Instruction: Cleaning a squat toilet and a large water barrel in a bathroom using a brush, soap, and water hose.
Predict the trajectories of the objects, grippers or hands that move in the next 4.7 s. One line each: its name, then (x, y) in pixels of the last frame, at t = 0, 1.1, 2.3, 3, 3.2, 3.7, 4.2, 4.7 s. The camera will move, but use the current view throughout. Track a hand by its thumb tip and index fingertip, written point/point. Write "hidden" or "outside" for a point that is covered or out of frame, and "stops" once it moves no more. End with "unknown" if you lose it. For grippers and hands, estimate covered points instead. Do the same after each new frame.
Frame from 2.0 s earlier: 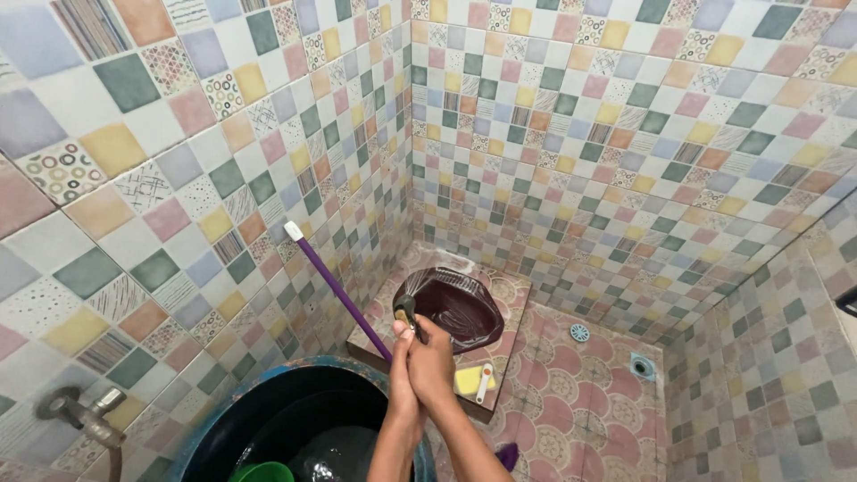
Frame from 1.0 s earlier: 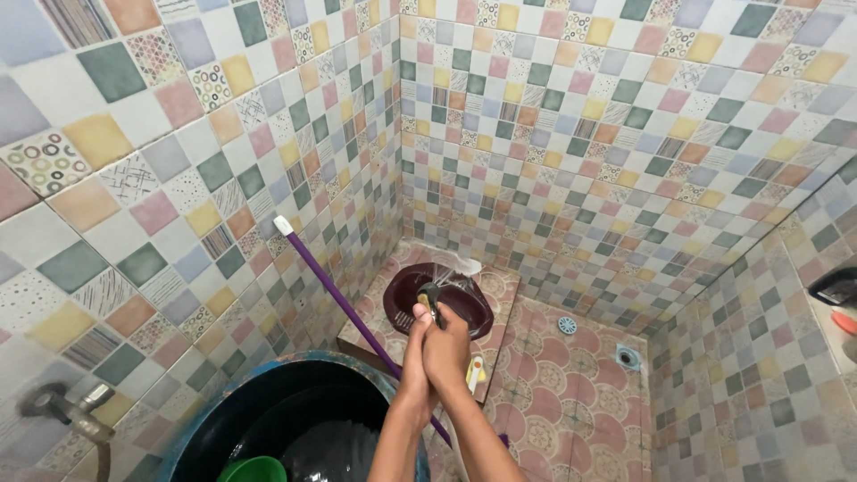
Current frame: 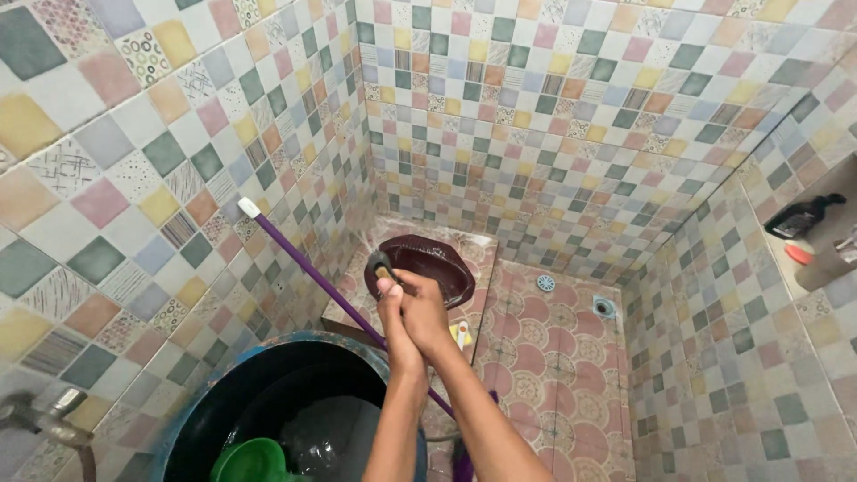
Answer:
handheld spray nozzle with white hose: (382, 268) (308, 246) (282, 252) (301, 261) (314, 263) (342, 273) (359, 287) (401, 299)
left hand: (391, 292)/(403, 282) (295, 262)/(339, 266) (267, 263)/(318, 265) (290, 269)/(331, 272) (302, 270)/(344, 279) (329, 281)/(366, 284) (344, 301)/(390, 293) (386, 312)/(427, 310)
right hand: (381, 280)/(378, 279) (294, 253)/(309, 256) (266, 265)/(298, 269) (287, 273)/(319, 278) (301, 275)/(329, 281) (330, 281)/(351, 284) (351, 296)/(368, 292) (390, 308)/(401, 307)

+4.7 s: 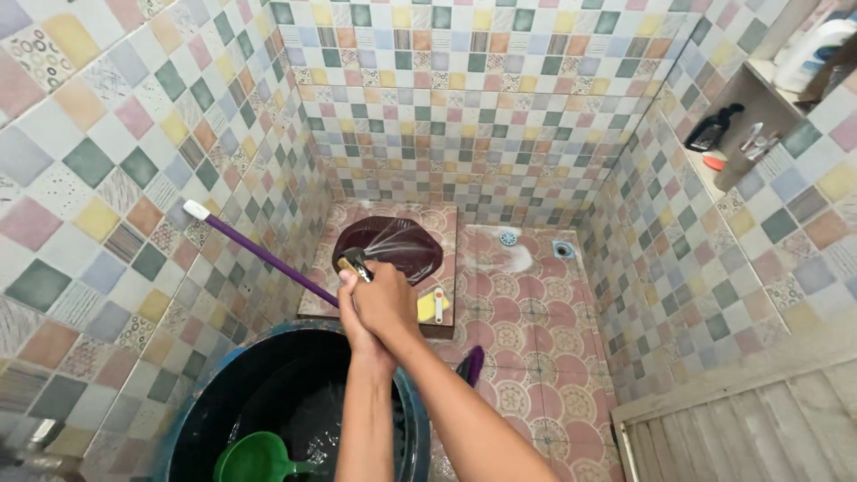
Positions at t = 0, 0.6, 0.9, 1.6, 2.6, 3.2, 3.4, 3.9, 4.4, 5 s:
handheld spray nozzle with white hose: (354, 264) (434, 269) (508, 283) (686, 443) outside outside outside outside outside outside
left hand: (342, 278)/(381, 271) (424, 283)/(458, 289) (487, 315)/(515, 318) (653, 462)/(665, 448) outside outside outside outside outside outside
right hand: (343, 272)/(356, 272) (426, 277)/(437, 273) (504, 287)/(496, 300) (713, 444)/(678, 456) outside outside outside outside outside outside

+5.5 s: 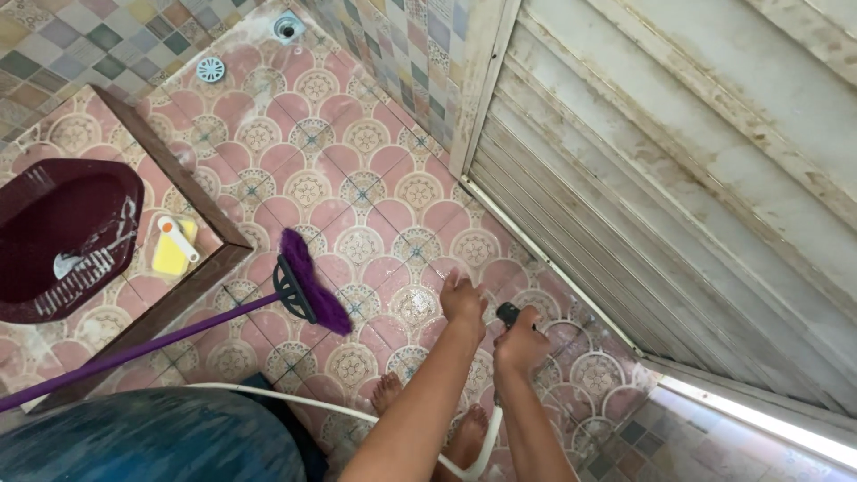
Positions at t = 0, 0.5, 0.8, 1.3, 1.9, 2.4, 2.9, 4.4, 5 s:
handheld spray nozzle with white hose: (509, 315) (514, 312) (500, 299) (483, 281) (448, 245) (259, 259) outside outside (183, 475)
left hand: (467, 279)/(461, 267) (431, 269)/(437, 269) (413, 272)/(421, 267) (389, 259)/(393, 246) (376, 241)/(372, 220) (125, 286)/(164, 284) outside outside unknown
right hand: (535, 304)/(506, 331) (537, 310)/(507, 332) (519, 299)/(491, 320) (491, 282)/(463, 303) (410, 241)/(403, 268) (149, 276)/(138, 277) outside outside outside

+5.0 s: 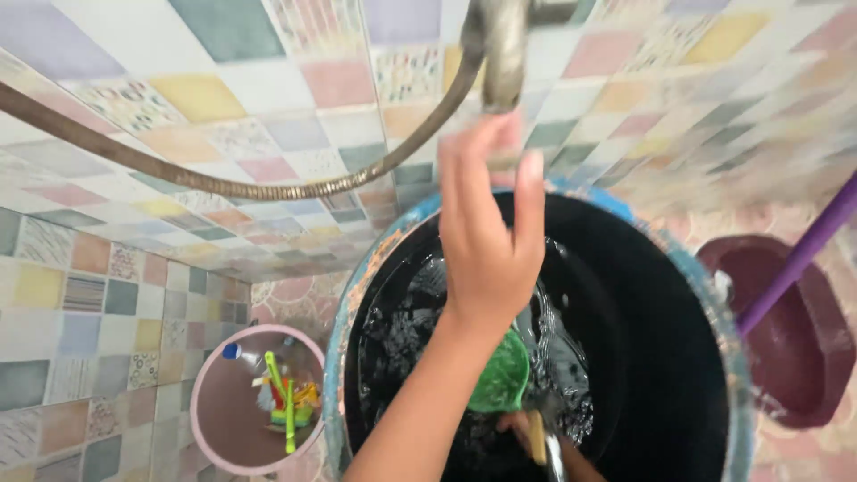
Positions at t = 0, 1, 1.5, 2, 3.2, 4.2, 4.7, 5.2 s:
green plastic water dipper: (501, 372) (677, 236) (738, 175) (645, 146) (513, 333) (392, 238) (265, 189) (92, 289)
left hand: (541, 164)/(526, 124) (624, 42)/(571, 5) (771, 2)/outside (501, 183)/(508, 173) (414, 269)/(407, 225) (357, 209)/(371, 211) (258, 215)/(256, 202) (192, 293)/(208, 297)
right hand: (512, 423)/(505, 426) (658, 314)/(687, 325) (705, 236)/(731, 248) (556, 212)/(562, 203) (532, 373)/(546, 377) (413, 307)/(425, 313) (292, 276)/(300, 259) (193, 424)/(183, 368)

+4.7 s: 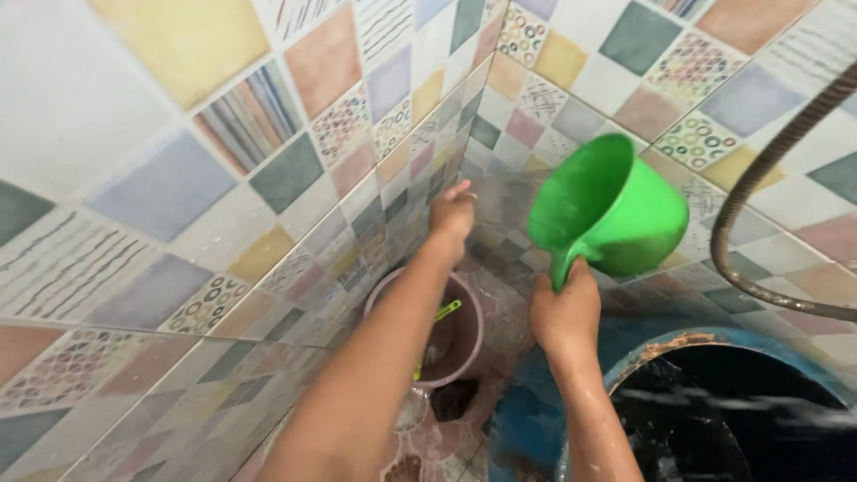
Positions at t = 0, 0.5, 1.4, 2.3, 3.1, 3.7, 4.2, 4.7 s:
green plastic water dipper: (607, 210) (461, 221) (594, 461) (731, 324) (748, 359) (608, 474) (661, 398) outside
left hand: (471, 199)/(470, 187) (389, 234)/(393, 242) (486, 311)/(493, 306) (594, 263)/(593, 255) (615, 294)/(607, 293) (625, 356)/(649, 308) (620, 338)/(639, 298) (630, 346)/(658, 308)
right hand: (544, 275)/(553, 264) (444, 352)/(452, 305) outside (642, 377)/(649, 381) (639, 430)/(661, 423) outside (620, 454)/(624, 468) (753, 367)/(755, 366)

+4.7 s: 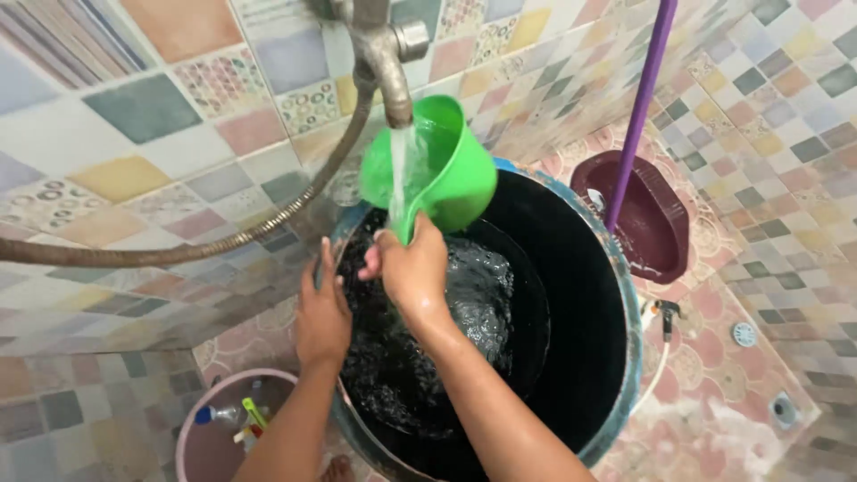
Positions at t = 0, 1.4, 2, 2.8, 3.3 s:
green plastic water dipper: (431, 167) (474, 343) (395, 295) outside outside
left hand: (339, 278)/(323, 234) (344, 288)/(336, 236) (339, 309)/(323, 245) outside/(592, 481) outside
right hand: (379, 230)/(380, 228) (477, 371)/(486, 368) (408, 363)/(409, 365) outside outside

